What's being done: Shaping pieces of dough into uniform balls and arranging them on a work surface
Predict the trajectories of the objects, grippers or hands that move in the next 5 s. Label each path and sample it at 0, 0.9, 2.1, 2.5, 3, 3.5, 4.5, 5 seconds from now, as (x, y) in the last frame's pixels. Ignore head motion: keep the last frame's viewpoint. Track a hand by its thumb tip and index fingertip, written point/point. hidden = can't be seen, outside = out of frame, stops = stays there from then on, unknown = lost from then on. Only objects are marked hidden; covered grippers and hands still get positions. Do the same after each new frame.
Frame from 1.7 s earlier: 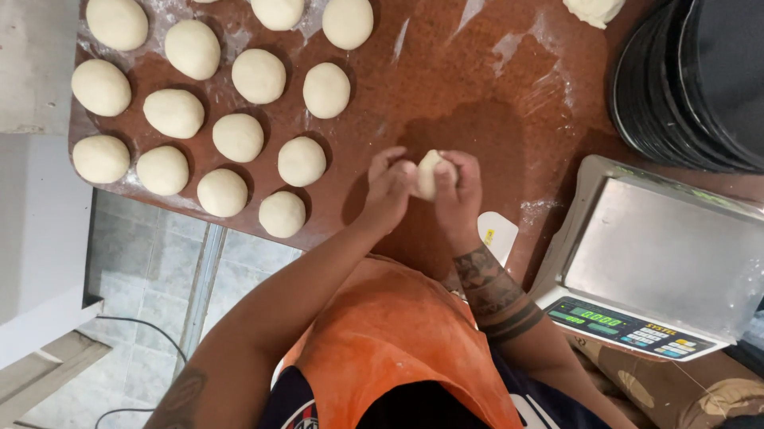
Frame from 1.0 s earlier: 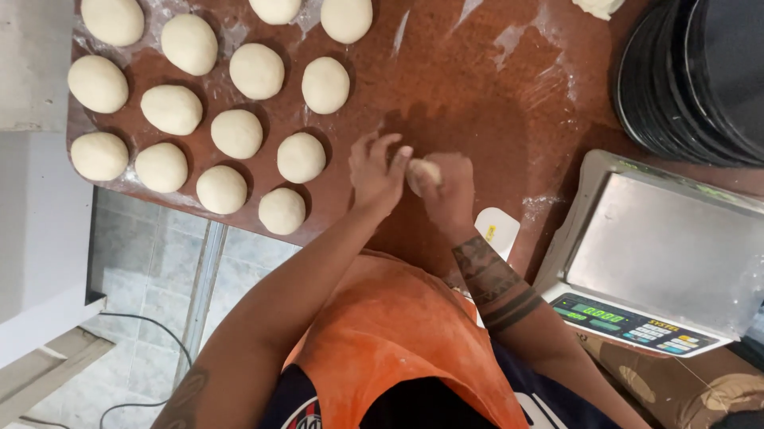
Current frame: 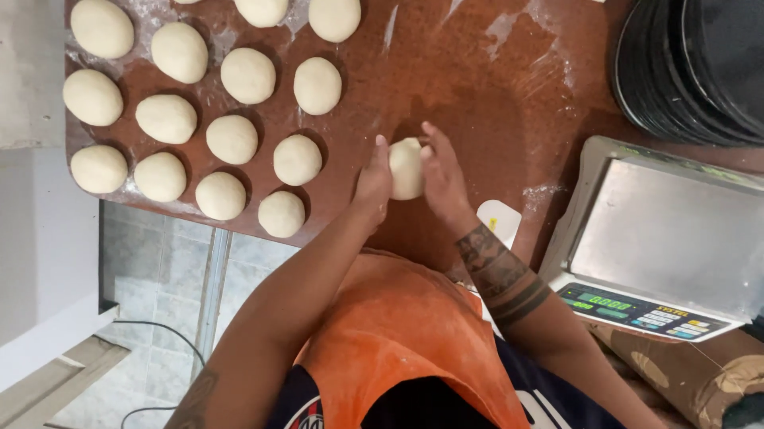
smooth pale dough ball: (406, 169) (413, 204) (412, 199) (406, 188) (404, 186) (399, 194) (382, 196) (376, 185)
left hand: (384, 131)/(394, 152) (389, 160)/(392, 163) (361, 154)/(394, 144) (368, 159)/(406, 154) (367, 154)/(403, 150) (380, 161)/(402, 163) (354, 147)/(375, 146) (361, 148)/(376, 153)
right hand: (426, 150)/(424, 127) (403, 206)/(415, 199) (400, 189)/(416, 193) (392, 184)/(413, 174) (397, 176)/(417, 176) (401, 179)/(414, 188) (378, 183)/(392, 188) (360, 181)/(376, 173)

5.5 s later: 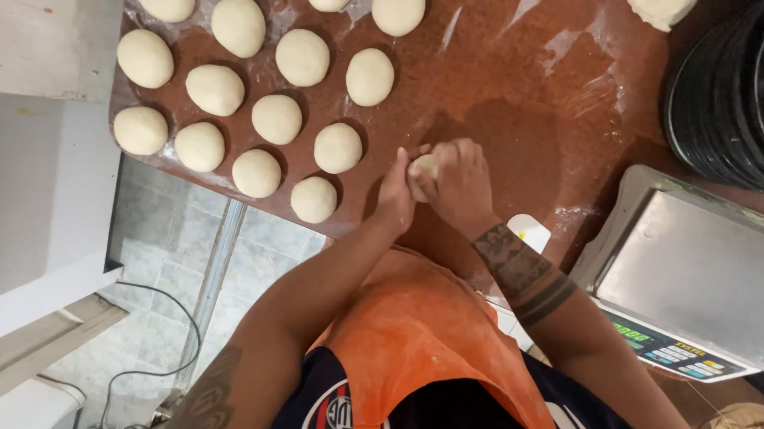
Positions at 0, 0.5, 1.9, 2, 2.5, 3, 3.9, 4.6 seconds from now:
smooth pale dough ball: (424, 178) (440, 188) (422, 176) (417, 174) (433, 173) (445, 174) outside outside
pale lump of dough: (660, 11) (660, 11) (660, 11) (660, 11) (660, 11) (660, 11) (660, 11) outside
left hand: (400, 150)/(426, 144) (412, 149)/(448, 148) (417, 148)/(413, 149) (427, 148)/(420, 147) (452, 172)/(442, 152) (429, 172)/(425, 146) (272, 239)/(283, 237) (281, 254)/(292, 250)
right hand: (417, 176)/(441, 147) (435, 182)/(454, 174) (467, 171)/(455, 150) (486, 175)/(477, 161) (489, 193)/(484, 194) (441, 165)/(458, 149) outside outside

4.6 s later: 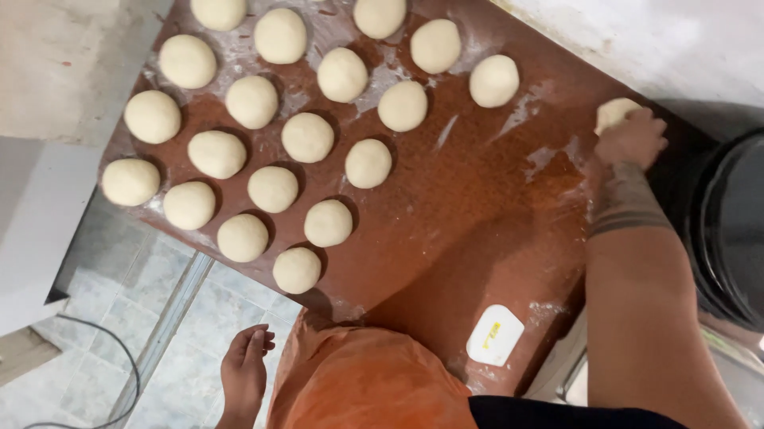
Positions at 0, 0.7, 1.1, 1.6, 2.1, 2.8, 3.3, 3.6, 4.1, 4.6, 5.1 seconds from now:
pale lump of dough: (618, 118) (570, 143) (469, 218) (554, 94) (455, 244) (420, 266) (409, 285) (414, 294) (418, 290) (412, 286) (415, 277)
left hand: (257, 335)/(269, 330) (295, 320)/(304, 316) (300, 322)/(310, 318) (282, 330)/(292, 326) (303, 317)/(309, 314) (352, 313)/(354, 304) (407, 261)/(410, 274) (430, 292)/(423, 265) (418, 269)/(422, 278) (426, 269)/(421, 285) (419, 252)/(413, 259)
right hand: (623, 130)/(631, 118) (565, 166)/(605, 131) (473, 240)/(472, 223) (566, 121)/(560, 101) (476, 245)/(473, 238) (409, 294)/(413, 276) (432, 314)/(430, 271) (431, 290)/(425, 278) (466, 288)/(433, 288) (439, 313)/(438, 274) (470, 289)/(456, 264)

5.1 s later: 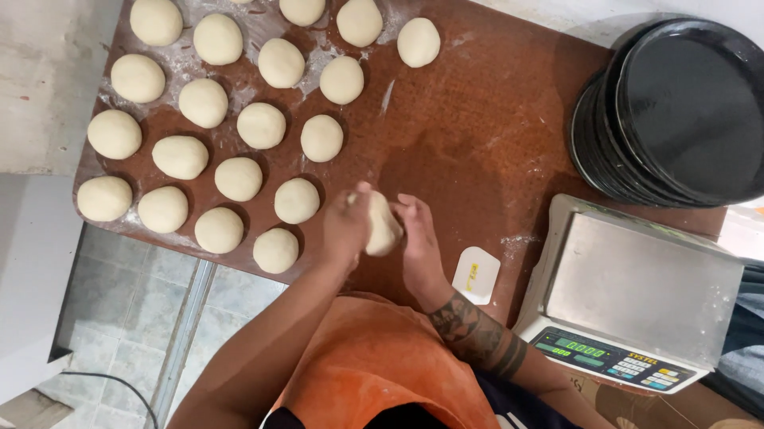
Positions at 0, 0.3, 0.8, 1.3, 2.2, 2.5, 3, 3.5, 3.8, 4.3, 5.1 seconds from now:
pale lump of dough: (380, 224) (401, 232) (391, 241) (393, 245) (398, 246) (396, 239) (399, 241) (403, 231) (396, 224) (394, 250) (392, 250)
left hand: (365, 185)/(367, 200) (404, 204)/(405, 221) (381, 200)/(389, 220) (389, 214)/(394, 224) (383, 235)/(381, 231) (379, 232)/(378, 230) (378, 218)/(356, 205) (405, 210)/(384, 208) (400, 191)/(390, 199) (381, 218)/(369, 213) (378, 211)/(374, 209)
right hand: (418, 207)/(407, 197) (425, 209)/(413, 208) (404, 225)/(399, 213) (411, 220)/(396, 229) (414, 245)/(417, 239) (414, 242)/(415, 223) (421, 214)/(415, 217) (419, 220)/(410, 209) (454, 217)/(425, 199) (388, 246)/(398, 242) (386, 243)/(398, 246)

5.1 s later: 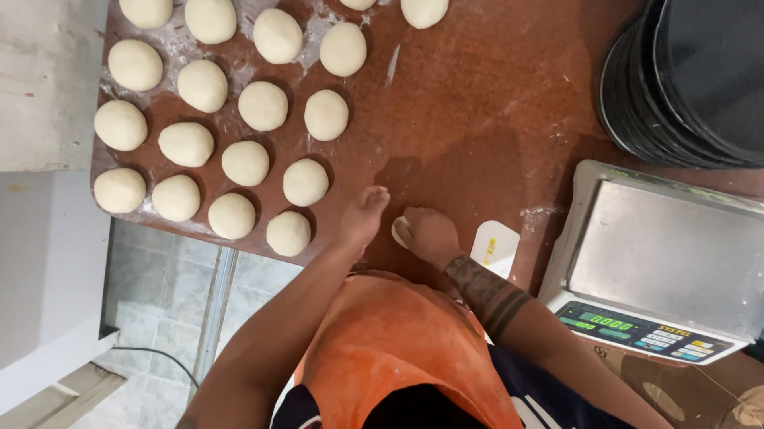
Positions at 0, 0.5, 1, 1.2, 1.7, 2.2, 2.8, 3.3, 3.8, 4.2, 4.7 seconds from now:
pale lump of dough: (405, 231) (400, 209) (392, 216) (398, 228) (400, 205) (394, 204) (375, 226) (387, 216) (383, 222) (376, 228) (379, 233)
left hand: (388, 192)/(384, 189) (385, 181)/(386, 192) (376, 179)/(379, 199) (394, 197)/(389, 213) (376, 182)/(395, 193) (373, 177)/(385, 192) (341, 191)/(383, 204) (333, 193)/(366, 167) (354, 193)/(380, 183) (355, 193)/(373, 208) (353, 192)/(383, 186)
right hand: (398, 224)/(411, 226) (403, 198)/(406, 185) (409, 204)/(407, 185) (395, 236)/(404, 225) (401, 189)/(402, 173) (394, 191)/(401, 157) (373, 219)/(364, 214) (373, 232)/(385, 188) (375, 215)/(383, 201) (380, 212)/(382, 205) (368, 226)/(383, 213)

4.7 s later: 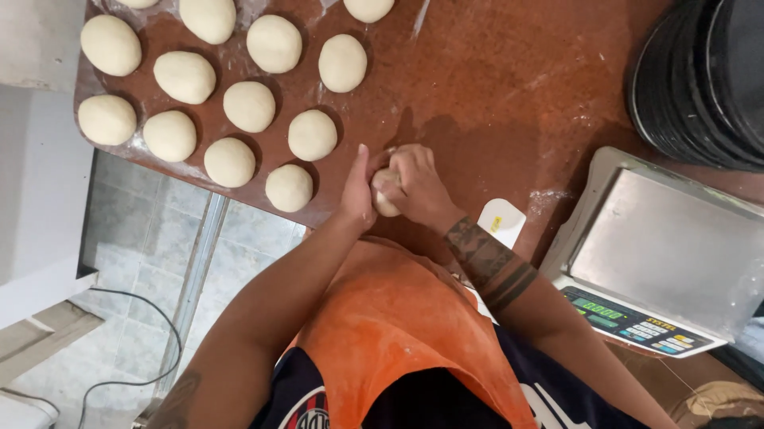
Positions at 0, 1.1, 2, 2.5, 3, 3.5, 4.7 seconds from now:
left hand: (364, 145)/(396, 143) (365, 151)/(399, 150) (360, 149)/(387, 146) (361, 152)/(378, 155) (368, 150)/(394, 157) (371, 153)/(400, 152) (401, 206)/(407, 175)
right hand: (377, 183)/(393, 171) (388, 171)/(402, 175) (391, 183)/(412, 189) (383, 188)/(400, 196) (379, 187)/(395, 184) (378, 189)/(402, 174) (458, 203)/(445, 206)

